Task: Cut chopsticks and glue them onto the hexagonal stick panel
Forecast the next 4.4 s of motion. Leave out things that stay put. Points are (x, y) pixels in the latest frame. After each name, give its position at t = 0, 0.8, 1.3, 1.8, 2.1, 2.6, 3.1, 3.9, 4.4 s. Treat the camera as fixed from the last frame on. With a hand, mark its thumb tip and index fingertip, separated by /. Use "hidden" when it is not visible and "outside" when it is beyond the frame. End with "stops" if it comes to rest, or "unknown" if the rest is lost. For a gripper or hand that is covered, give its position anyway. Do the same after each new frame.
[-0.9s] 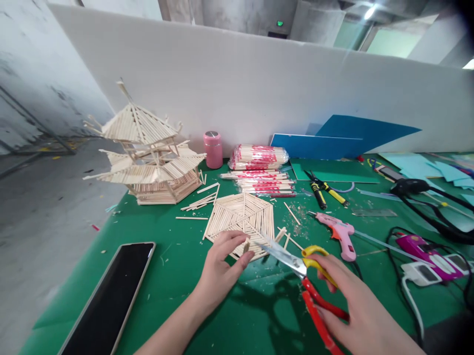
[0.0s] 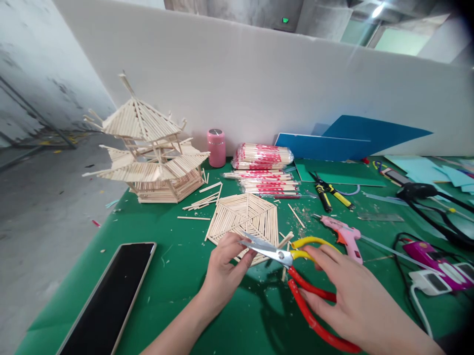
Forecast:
red and yellow handled scissors: (296, 266) (330, 264) (325, 248) (333, 252) stops
left hand: (254, 251)/(257, 260) (256, 253)/(260, 242) (248, 259)/(244, 236) (252, 255)/(255, 253) (250, 253)/(254, 249) (252, 252)/(256, 249) (227, 258)/(228, 259) (257, 246)/(261, 247) (259, 245)/(262, 250)
right hand: (306, 287)/(300, 249) (332, 280)/(324, 243) (330, 255)/(338, 243) (252, 270)/(249, 256) (250, 260)/(246, 261) (251, 260)/(247, 262) stops

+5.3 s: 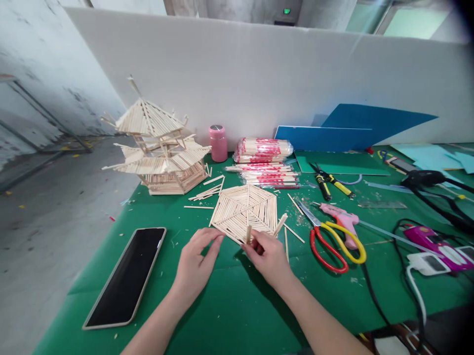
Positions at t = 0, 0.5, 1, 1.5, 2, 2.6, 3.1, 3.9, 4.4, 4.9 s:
hexagonal stick panel: (247, 212) (247, 212) (247, 212) (247, 214) (246, 228) (243, 230) (240, 233) (256, 242) (255, 242) (248, 235)
short cut chopstick piece: (287, 244) (287, 237) (293, 214) (299, 214) (299, 214) hidden hidden hidden hidden hidden
left hand: (223, 240)/(227, 238) (202, 276)/(199, 298) (213, 276)/(218, 273) (221, 233)/(217, 218) (212, 230)/(215, 219) (203, 228)/(202, 219) (196, 228)/(197, 224) (223, 190)/(234, 196) (197, 217)/(209, 216) (198, 198)/(213, 202)
right hand: (246, 246)/(245, 236) (288, 250)/(292, 256) (300, 223)/(299, 223) (288, 240)/(279, 221) (282, 293)/(269, 263) (289, 218)/(282, 211) (272, 218)/(270, 214) (295, 265)/(289, 260) (292, 273)/(287, 262) (277, 280)/(272, 274)

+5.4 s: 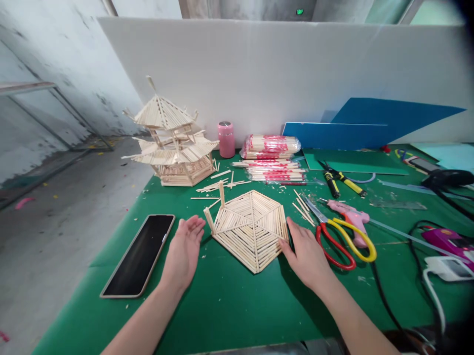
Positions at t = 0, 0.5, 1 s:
hexagonal stick panel: (250, 228) (252, 238) (252, 240)
left hand: (183, 221)/(198, 217) (184, 215)/(199, 215) (191, 230)/(205, 227)
right hand: (283, 238)/(287, 218) (293, 253)/(297, 231) (290, 239)/(291, 223)

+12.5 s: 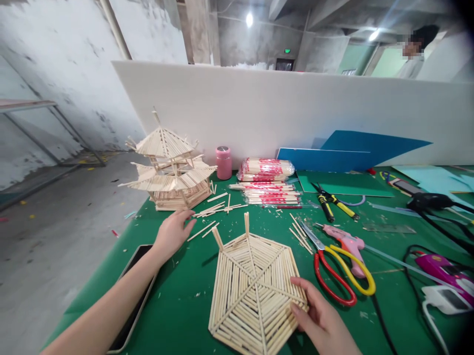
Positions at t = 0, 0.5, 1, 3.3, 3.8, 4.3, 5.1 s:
pale wooden stick: hidden hidden hidden (234, 209) (230, 209) (262, 201) (251, 227)
left hand: (196, 219)/(196, 219) (217, 256)/(210, 235) (227, 248)/(225, 236) unknown
right hand: (294, 302)/(289, 284) (291, 290)/(288, 262) (244, 234)/(244, 225) (242, 196)/(241, 190) (228, 201)/(230, 199) (260, 202)/(260, 207) (253, 231)/(248, 234)

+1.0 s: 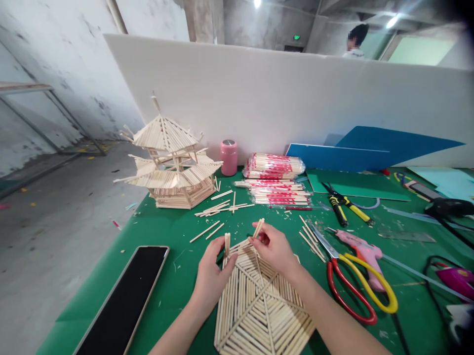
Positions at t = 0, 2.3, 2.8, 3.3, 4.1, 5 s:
pale wooden stick: hidden (240, 208) (235, 208) (274, 204) (260, 231) (240, 205)
right hand: (252, 239)/(252, 228) (249, 195)/(247, 188) (233, 200)/(235, 197) (272, 205)/(271, 210) (262, 236)/(256, 238) (241, 208)/(239, 203)

